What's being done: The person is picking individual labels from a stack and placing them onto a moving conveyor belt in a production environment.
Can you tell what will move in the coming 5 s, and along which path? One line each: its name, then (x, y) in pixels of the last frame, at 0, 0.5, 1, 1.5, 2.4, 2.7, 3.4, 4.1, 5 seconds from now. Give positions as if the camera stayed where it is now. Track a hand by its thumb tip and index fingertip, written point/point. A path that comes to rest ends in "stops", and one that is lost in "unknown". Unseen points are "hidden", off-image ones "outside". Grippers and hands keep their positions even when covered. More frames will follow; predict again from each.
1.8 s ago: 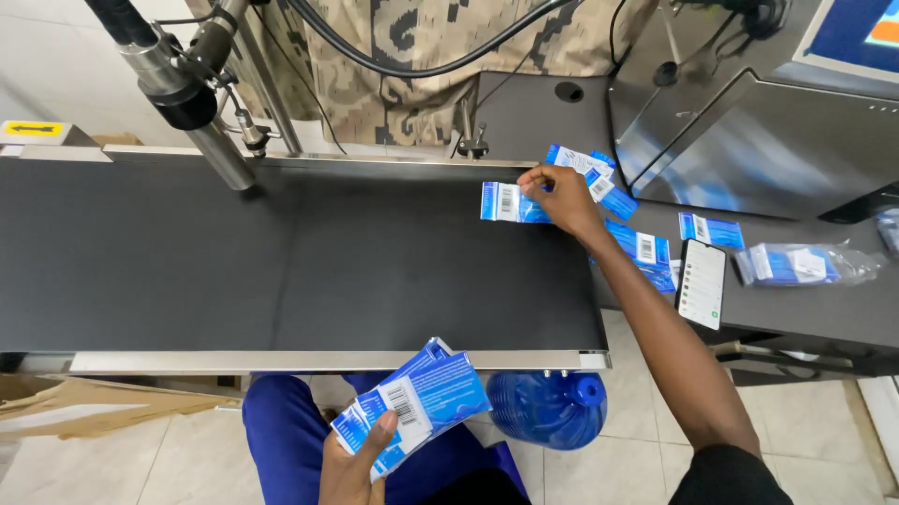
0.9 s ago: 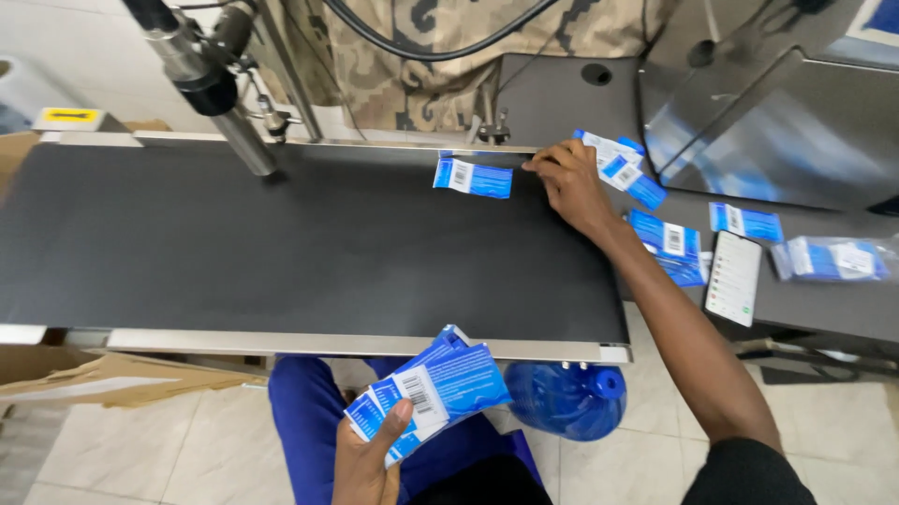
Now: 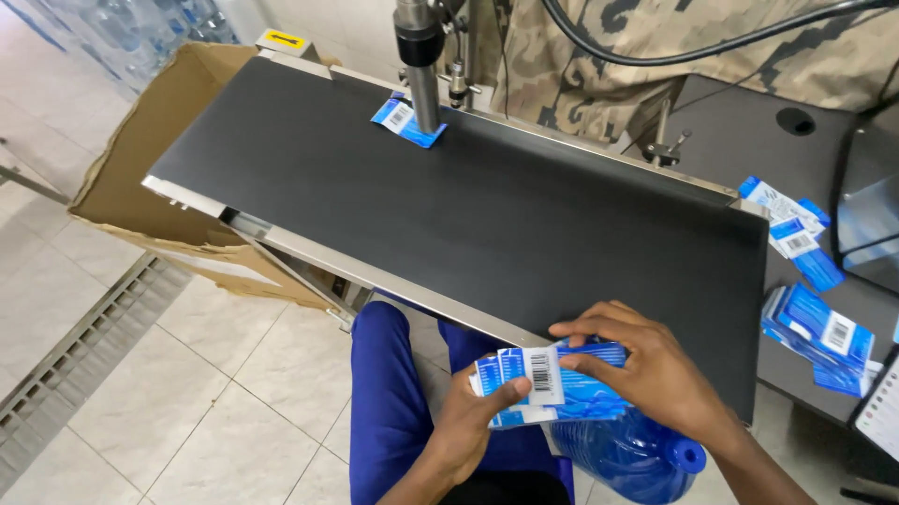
stack of blue labels: (548, 389) (546, 391) (530, 372) (530, 376) (527, 376) (528, 374) (531, 367) (535, 427) (576, 422)
blue barcode label: (562, 372) (582, 349) (697, 265) (718, 244) (681, 207) (615, 185) (615, 185) (615, 185) hidden
left hand: (528, 381)/(531, 368) (527, 378)/(525, 364) (516, 371)/(517, 359) (515, 373)/(508, 359) (513, 375)/(508, 358) (512, 373)/(511, 356) (516, 368)/(514, 353) (522, 383)/(598, 443) (575, 360)/(625, 409)
right hand: (567, 360)/(550, 331) (586, 330)/(589, 327) (713, 250)/(708, 241) (736, 232)/(731, 217) (696, 203)/(711, 186) (706, 201)/(712, 187) (573, 368)/(576, 310) (552, 401)/(529, 355) (625, 354)/(626, 345)

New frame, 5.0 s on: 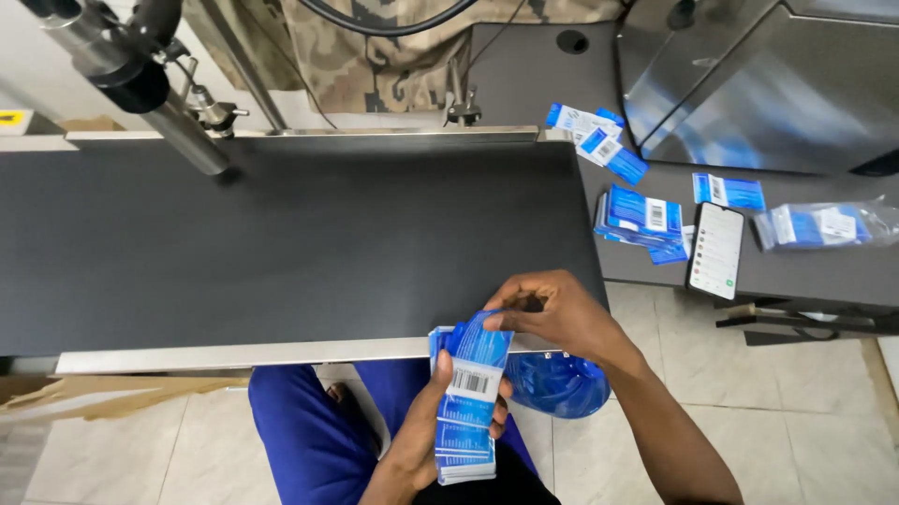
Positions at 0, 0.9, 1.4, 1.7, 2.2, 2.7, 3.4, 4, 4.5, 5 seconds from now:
stack of blue labels: (465, 410) (448, 400) (449, 394) (477, 365) (492, 382) (478, 375) (474, 371) (484, 386) (473, 383) (469, 381)
blue barcode label: (475, 370) (542, 158) (492, 157) (492, 157) (492, 157) (492, 157) hidden hidden hidden hidden
blue barcode label: hidden hidden hidden hidden (502, 333) (551, 166) (468, 156) stops
blue barcode label: hidden hidden hidden hidden hidden hidden hidden (496, 327) (537, 168) (539, 156)
left hand: (443, 352)/(506, 374) (434, 351)/(480, 335) (431, 344)/(482, 329) (454, 311)/(516, 315) (480, 318)/(534, 322) (462, 327)/(515, 324) (454, 322)/(510, 318) (469, 318)/(524, 323) (457, 327)/(512, 324) (453, 326)/(509, 322)
right hand: (484, 326)/(485, 316) (571, 154)/(581, 149) (557, 154)/(569, 138) (516, 282)/(504, 257) (512, 294)/(501, 270) (581, 151)/(588, 148) (546, 169)/(549, 159) (513, 292)/(516, 283) (565, 158)/(577, 149) (557, 155)/(573, 133)

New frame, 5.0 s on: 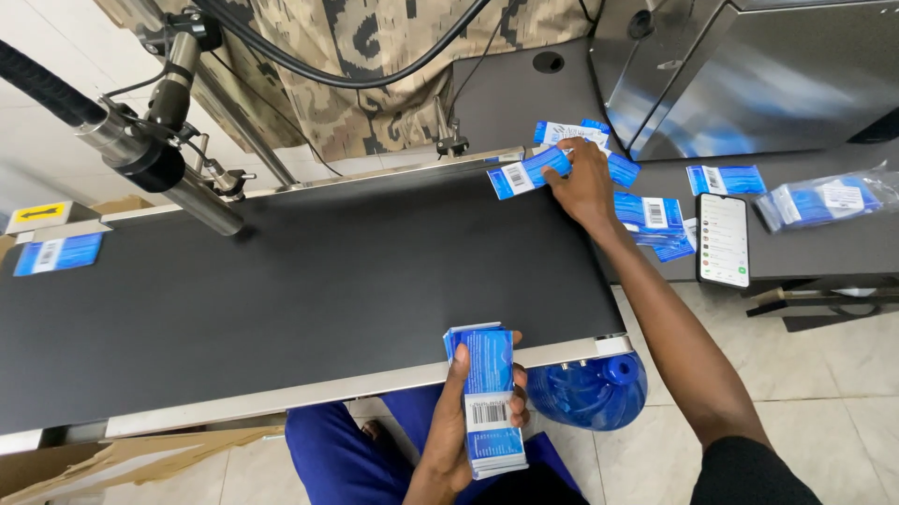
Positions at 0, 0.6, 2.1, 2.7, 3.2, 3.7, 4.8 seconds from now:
stack of blue labels: (486, 400) (485, 390) (478, 404) (425, 469) outside outside outside
blue barcode label: (530, 173) (414, 196) (414, 196) hidden hidden hidden hidden
blue barcode label: hidden hidden (520, 178) (355, 210) (355, 210) (355, 210) hidden
left hand: (463, 347)/(519, 337) (459, 339)/(515, 331) (452, 352)/(510, 340) (391, 431)/(450, 405) outside/(394, 477) outside/(334, 472) outside/(251, 478)
right hand: (547, 169)/(559, 146) (503, 260)/(498, 259) (544, 168)/(558, 145) (373, 296)/(366, 284) (135, 389)/(149, 396) (91, 230)/(70, 237) outside

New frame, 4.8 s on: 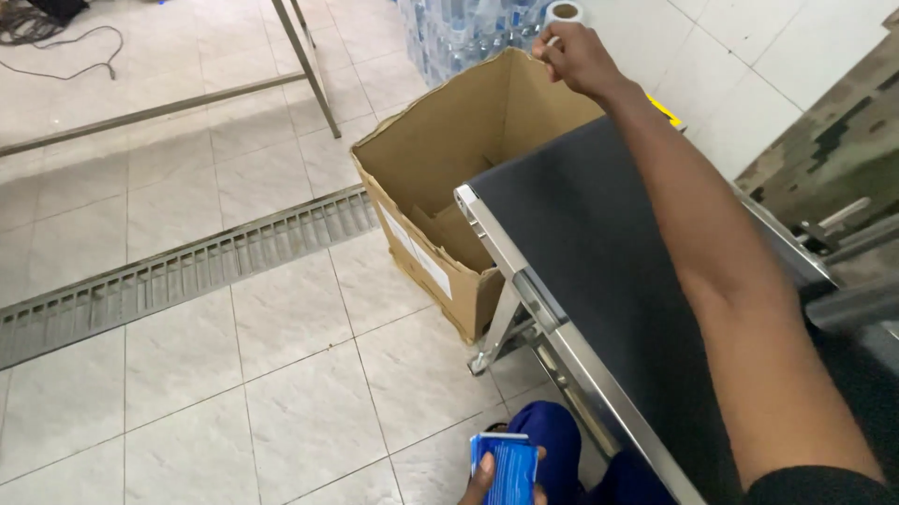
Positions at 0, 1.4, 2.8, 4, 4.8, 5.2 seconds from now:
stack of blue labels: (506, 470) outside outside (504, 467) outside outside
blue barcode label: hidden outside outside (589, 127) outside outside
left hand: (485, 456)/(540, 453) outside outside (489, 435)/(541, 443) outside outside
right hand: (536, 48)/(538, 58) outside (692, 285)/(679, 288) (585, 111)/(579, 105) outside/(600, 490) outside

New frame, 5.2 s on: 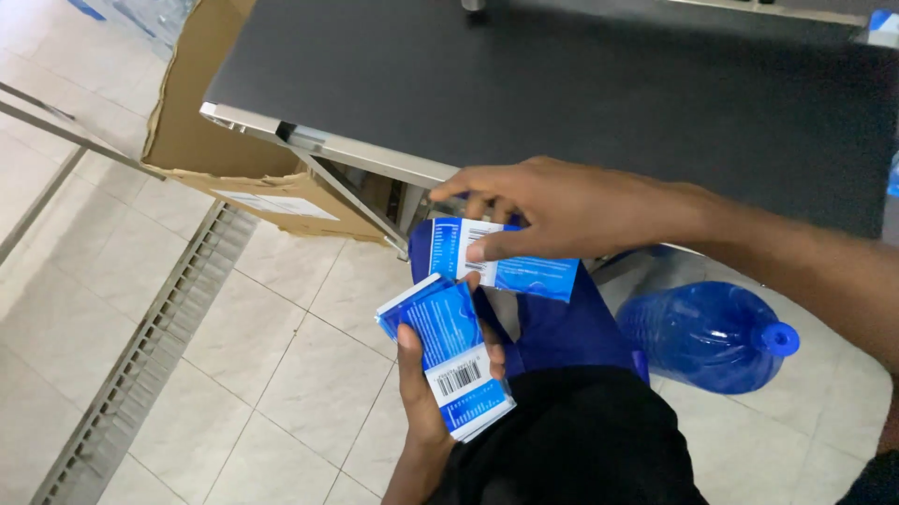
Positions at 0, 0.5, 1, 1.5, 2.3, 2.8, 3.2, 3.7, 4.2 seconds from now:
stack of blue labels: (449, 359) (462, 354) (449, 348) (406, 321) (488, 302) (639, 325) (642, 306) (636, 299) (645, 289)
blue barcode label: (503, 260) (526, 237) (500, 225) (417, 193) (281, 15) hidden hidden hidden hidden
blue barcode label: hidden hidden hidden hidden hidden (689, 264) (854, 104) (836, 71) (741, 20)
left hand: (399, 330)/(471, 280) (416, 339)/(487, 282) (403, 333)/(473, 279) (357, 298)/(428, 249) (463, 256)/(527, 272) (644, 259)/(703, 286) (644, 248)/(697, 271) (631, 241)/(687, 263) (641, 231)/(700, 252)
right hand: (470, 251)/(434, 194) (597, 248)/(559, 213) (577, 234)/(538, 201) (498, 194)/(475, 174) (503, 252)/(483, 215) (706, 236)/(711, 233) outside (875, 67)/outside (821, 118)/(811, 110)

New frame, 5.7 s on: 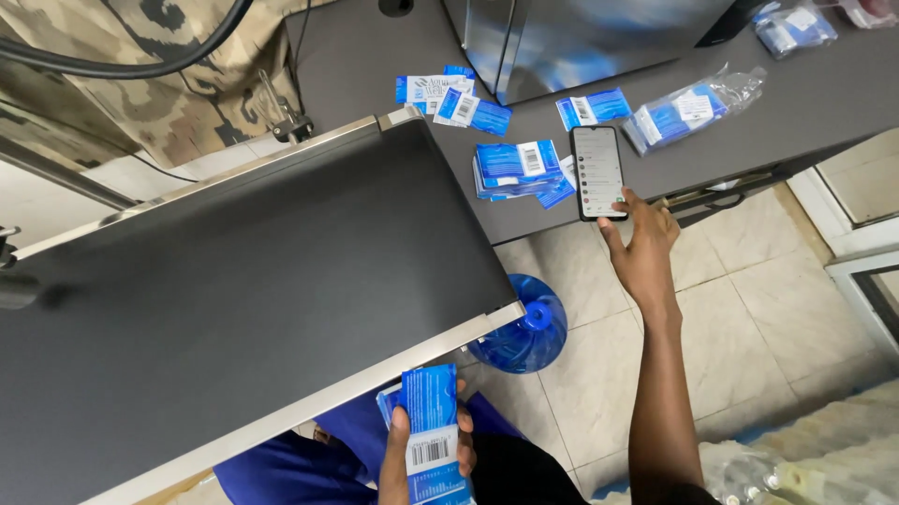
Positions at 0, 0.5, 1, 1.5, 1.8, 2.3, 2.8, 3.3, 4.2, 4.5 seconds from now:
stack of blue labels: (428, 436) (429, 451) (402, 467) (393, 470) (388, 468) (405, 455) (408, 480) (412, 473) (402, 480) (397, 479)
blue barcode label: hidden hidden (393, 233) (381, 151) (363, 157) (178, 225) (178, 225) (178, 225) hidden hidden
blue barcode label: hidden hidden hidden hidden hidden hidden (403, 458) (407, 437) (413, 184) (398, 153)
left hand: (398, 408)/(460, 384) (399, 417)/(451, 402) (365, 432)/(430, 395) (355, 436)/(420, 397) (349, 435)/(416, 395) (367, 421)/(439, 421) (373, 431)/(435, 423) (378, 429)/(446, 427) (367, 443)/(436, 408) (361, 446)/(428, 409)
right hand: (602, 219)/(623, 191) (424, 397)/(424, 389) (428, 206)/(440, 199) (410, 135)/(409, 114) (387, 142)/(402, 114) (378, 419)/(358, 374) (385, 424)/(390, 409) (408, 404)/(403, 391) (439, 169)/(450, 154) (420, 137)/(423, 116)

